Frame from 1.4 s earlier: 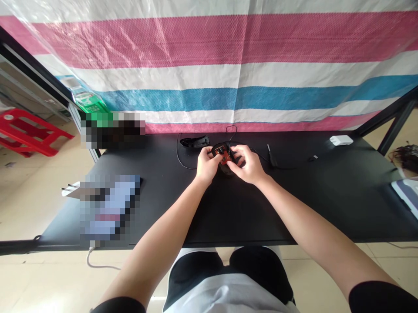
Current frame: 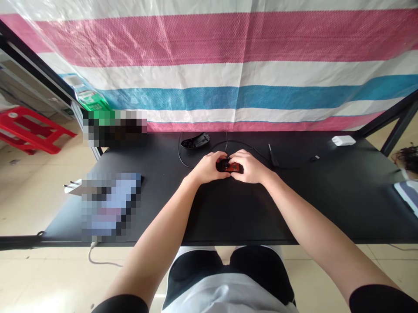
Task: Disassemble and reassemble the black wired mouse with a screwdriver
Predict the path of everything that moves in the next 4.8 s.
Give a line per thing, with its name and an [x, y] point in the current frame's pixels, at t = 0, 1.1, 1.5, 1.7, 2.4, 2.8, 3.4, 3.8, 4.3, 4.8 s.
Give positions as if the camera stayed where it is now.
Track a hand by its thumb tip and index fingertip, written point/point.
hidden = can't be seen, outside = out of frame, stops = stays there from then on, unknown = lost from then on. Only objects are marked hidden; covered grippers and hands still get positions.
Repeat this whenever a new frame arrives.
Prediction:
orange and green mouse circuit board with cable: [231, 166] [228, 166] [228, 165] [230, 161] [248, 147] [243, 150] [227, 151] [228, 154] [231, 161] [230, 162]
left hand: [229, 176]/[228, 157] [229, 177]/[227, 158] [229, 177]/[227, 158] [229, 177]/[226, 158] [229, 178]/[228, 158] [232, 166]/[228, 152] [228, 152]/[229, 151] [229, 156]/[231, 153] [232, 161]/[230, 151] [230, 153]/[230, 155]
right hand: [232, 174]/[228, 168] [226, 169]/[229, 169] [227, 167]/[229, 167] [229, 162]/[229, 162] [253, 141]/[245, 145] [247, 142]/[246, 148] [239, 147]/[241, 151] [238, 149]/[236, 147] [235, 151]/[233, 154] [234, 152]/[233, 155]

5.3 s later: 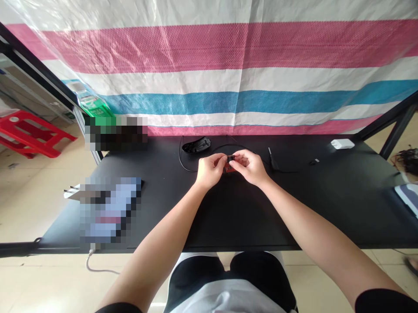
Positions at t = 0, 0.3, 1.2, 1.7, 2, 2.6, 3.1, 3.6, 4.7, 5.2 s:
black mouse bottom shell: [233, 175] [233, 175] [233, 175] [233, 175] [233, 175] [233, 175] [232, 169] [232, 162] [232, 155] [232, 164]
orange and green mouse circuit board with cable: [229, 165] [229, 165] [227, 157] [230, 158] [230, 157] [225, 150] [217, 158] [215, 157] [213, 161] [216, 156]
left hand: [227, 158]/[229, 160] [227, 158]/[229, 157] [219, 152]/[217, 151] [218, 154]/[220, 142] [222, 162]/[225, 146] [222, 159]/[219, 147] [213, 164]/[211, 155] [210, 159]/[210, 151] [213, 144]/[213, 161] [216, 155]/[221, 158]
right hand: [229, 163]/[232, 158] [230, 162]/[230, 157] [231, 164]/[228, 156] [229, 166]/[227, 152] [232, 161]/[230, 151] [234, 159]/[234, 144] [227, 177]/[226, 158] [229, 170]/[229, 149] [229, 166]/[233, 150] [231, 175]/[228, 159]

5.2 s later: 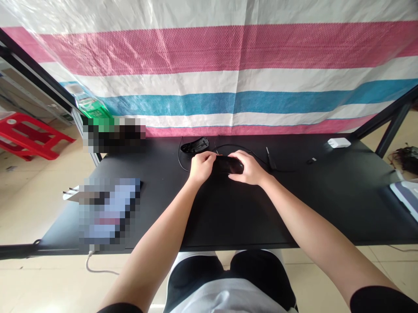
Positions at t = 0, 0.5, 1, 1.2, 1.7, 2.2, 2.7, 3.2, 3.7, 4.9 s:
black mouse bottom shell: [229, 164] [233, 158] [234, 158] [233, 159] [231, 167] [228, 171] [228, 172] [228, 172] [229, 171] [221, 159]
orange and green mouse circuit board with cable: [214, 156] hidden hidden hidden [216, 158] [218, 159] [223, 155] [229, 159] [240, 149] [233, 157]
left hand: [215, 155]/[219, 158] [217, 148]/[219, 164] [228, 157]/[219, 151] [219, 150]/[219, 158] [211, 158]/[211, 150] [213, 164]/[215, 155] [218, 160]/[219, 148] [226, 164]/[230, 153] [230, 179]/[226, 154] [230, 174]/[221, 144]
right hand: [229, 175]/[226, 160] [239, 156]/[235, 166] [242, 153]/[231, 162] [238, 156]/[230, 166] [235, 178]/[227, 162] [234, 182]/[224, 162] [229, 163]/[227, 146] [228, 166]/[226, 158] [233, 154]/[236, 150] [228, 165]/[227, 156]

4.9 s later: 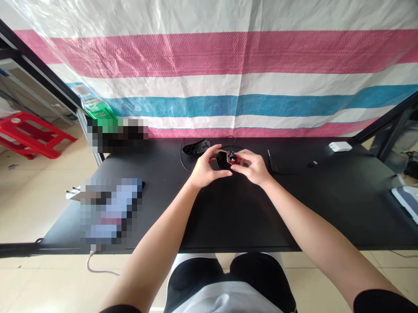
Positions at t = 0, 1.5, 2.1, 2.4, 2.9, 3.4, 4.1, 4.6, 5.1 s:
black mouse bottom shell: [223, 161] [225, 162] [222, 162] [221, 163] [219, 165] [220, 168] [222, 169] [222, 170] [221, 174]
orange and green mouse circuit board with cable: [235, 159] [229, 161] [224, 160] [220, 159] [219, 162] [220, 161] [222, 166] [223, 167] [223, 169]
left hand: [232, 175]/[223, 146] [234, 175]/[225, 150] [221, 156]/[220, 147] [217, 151]/[220, 154] [222, 161]/[220, 153] [224, 161]/[220, 152] [224, 169]/[224, 157] [223, 169]/[225, 157] [224, 175]/[230, 167]
right hand: [230, 167]/[229, 158] [229, 169]/[227, 161] [230, 169]/[223, 159] [227, 173]/[221, 159] [226, 175]/[219, 163] [230, 163]/[230, 159] [233, 163]/[235, 164] [235, 163]/[235, 165] [232, 167]/[230, 166]

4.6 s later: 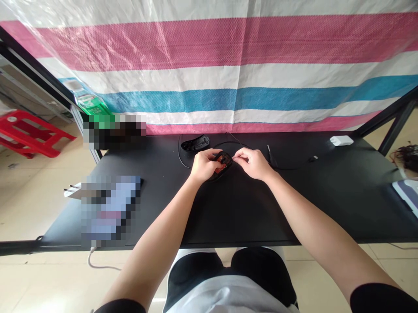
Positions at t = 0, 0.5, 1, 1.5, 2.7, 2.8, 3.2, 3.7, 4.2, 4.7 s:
left hand: [222, 165]/[223, 152] [223, 171]/[228, 163] [223, 172]/[227, 164] [223, 173]/[229, 167] [229, 169]/[228, 155] [229, 168]/[227, 156] [230, 171]/[230, 158] [229, 171]/[230, 158] [230, 170]/[231, 159] [227, 162]/[226, 155]
right hand: [234, 159]/[234, 161] [231, 163]/[229, 162] [231, 164]/[227, 165] [230, 164]/[226, 158] [234, 152]/[234, 157] [235, 153]/[233, 156] [231, 159]/[232, 158] [234, 160]/[231, 158] [234, 160]/[231, 158] [235, 153]/[237, 144]

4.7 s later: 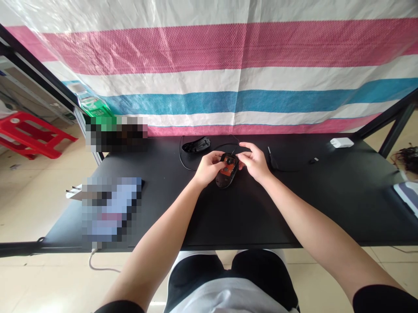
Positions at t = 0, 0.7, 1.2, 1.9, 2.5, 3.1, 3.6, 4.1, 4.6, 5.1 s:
black mouse bottom shell: [227, 171] [235, 172] [236, 174] [236, 174] [236, 174] [236, 174] [236, 174] [235, 173] [226, 162] [226, 164]
orange and green mouse circuit board with cable: [228, 166] [234, 167] [233, 171] [233, 171] [233, 171] [233, 171] [233, 171] [232, 170] [225, 159] [224, 158]
black mouse top cover: [196, 145] [197, 144] [196, 146] [234, 148] [237, 147] [234, 146] [247, 149] [243, 153] [242, 151] [239, 153]
left hand: [228, 164]/[227, 156] [207, 156]/[206, 145] [196, 157]/[196, 153] [228, 162]/[226, 158] [229, 155]/[230, 163] [232, 162]/[225, 148] [233, 166]/[236, 156] [232, 188]/[227, 156] [232, 171]/[218, 145] [229, 167]/[226, 153]
right hand: [236, 154]/[238, 145] [239, 158]/[238, 158] [238, 161]/[235, 160] [235, 160]/[233, 147] [239, 158]/[237, 150] [237, 155]/[236, 149] [241, 151]/[244, 139] [235, 154]/[240, 154] [233, 157]/[235, 149] [231, 161]/[232, 149]

